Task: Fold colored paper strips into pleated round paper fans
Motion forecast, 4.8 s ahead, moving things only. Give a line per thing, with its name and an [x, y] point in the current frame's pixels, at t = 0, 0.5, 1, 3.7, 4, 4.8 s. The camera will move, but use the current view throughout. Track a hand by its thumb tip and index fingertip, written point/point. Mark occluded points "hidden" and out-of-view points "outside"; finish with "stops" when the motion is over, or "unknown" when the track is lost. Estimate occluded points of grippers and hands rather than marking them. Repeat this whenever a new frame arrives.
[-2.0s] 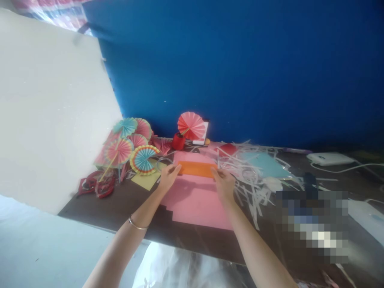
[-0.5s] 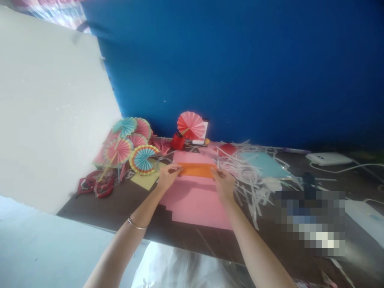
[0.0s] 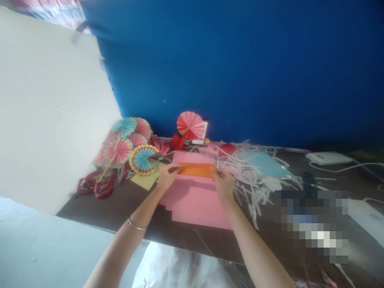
right hand: [211, 167]/[212, 171] [200, 172]/[202, 167] [200, 171]/[201, 170] unknown

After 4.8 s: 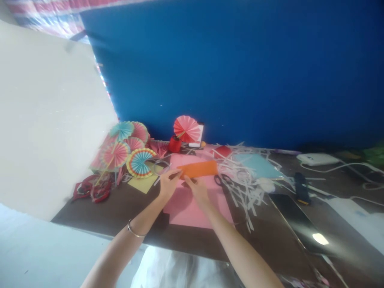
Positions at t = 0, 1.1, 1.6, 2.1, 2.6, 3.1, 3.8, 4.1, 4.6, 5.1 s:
orange paper strip: [197, 170] [199, 166] [195, 167] [190, 172] [191, 175] [188, 176] [180, 174] [181, 177] stops
left hand: [181, 172]/[182, 170] [187, 176]/[183, 167] [182, 174]/[180, 166] [177, 171]/[173, 163] [177, 173]/[177, 170] [174, 170]/[175, 166] [177, 170]/[177, 167] [179, 171]/[179, 168] stops
right hand: [186, 175]/[184, 177] [195, 172]/[195, 180] [209, 168]/[206, 175] [204, 170]/[203, 169] [205, 175]/[202, 172] [202, 177]/[199, 175] [192, 184]/[187, 183] [188, 180]/[186, 179] [188, 180]/[185, 184] [187, 180]/[186, 184]

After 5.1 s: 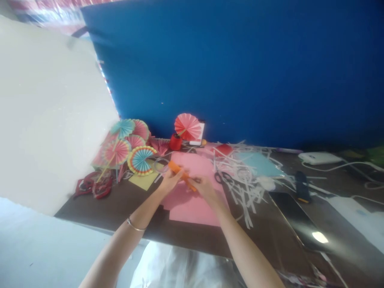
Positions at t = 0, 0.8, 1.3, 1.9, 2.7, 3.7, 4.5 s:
left hand: [183, 169]/[182, 167] [179, 165]/[182, 166] [176, 164]/[180, 165] [164, 159]/[168, 158] [182, 168]/[184, 168] [175, 163]/[178, 166] [183, 170]/[184, 170]

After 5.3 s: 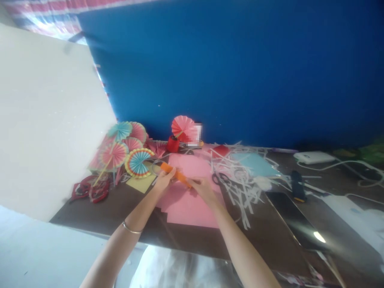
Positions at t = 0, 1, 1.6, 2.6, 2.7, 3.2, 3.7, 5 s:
pink-red round pleated paper fan: [184, 129] [184, 129] [184, 129] [171, 123] stops
left hand: [176, 167]/[179, 168] [166, 163]/[170, 163] [171, 164]/[175, 164] [174, 166]/[177, 167] [174, 166]/[176, 166] [172, 165]/[176, 167] [178, 169]/[179, 169] [177, 170]/[175, 168]
right hand: [187, 178]/[185, 184] [190, 176]/[189, 182] [187, 179]/[184, 181] [179, 152]/[175, 144] [181, 156]/[177, 154] [188, 179]/[188, 188] [190, 177]/[188, 182] [187, 180]/[187, 179]

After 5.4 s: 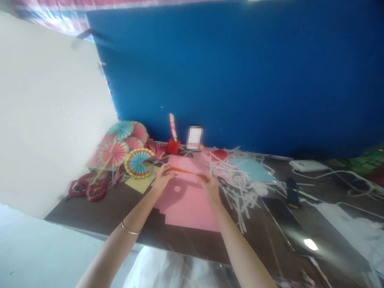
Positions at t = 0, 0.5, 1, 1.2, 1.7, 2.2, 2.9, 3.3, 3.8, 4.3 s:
left hand: [175, 172]/[172, 165] [176, 174]/[174, 165] [177, 178]/[178, 172] [176, 177]/[177, 173] [176, 174]/[177, 174] [177, 175]/[176, 174] [175, 170]/[173, 172] [173, 170]/[169, 165] [181, 173]/[178, 169] [179, 172]/[176, 171]

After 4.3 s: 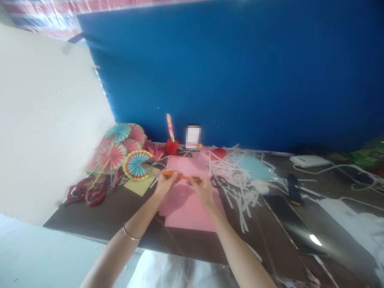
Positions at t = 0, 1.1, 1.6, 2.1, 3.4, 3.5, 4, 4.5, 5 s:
orange paper strip: [182, 176] [181, 175] [178, 176] [179, 171] [177, 173] [179, 174] [179, 176] [183, 181] [186, 194]
left hand: [177, 173]/[174, 172] [172, 168]/[176, 167] [177, 181]/[175, 177] [178, 175]/[172, 163] [172, 170]/[172, 169] [174, 170]/[174, 169] [177, 174]/[178, 172] [180, 176]/[181, 176] [187, 185]/[189, 185]
right hand: [190, 177]/[189, 177] [193, 175]/[196, 176] [185, 182]/[183, 188] [184, 183]/[183, 186] [191, 178]/[190, 178] [192, 177]/[190, 176] [185, 180]/[184, 185] [183, 184]/[184, 190] [188, 179]/[189, 180]

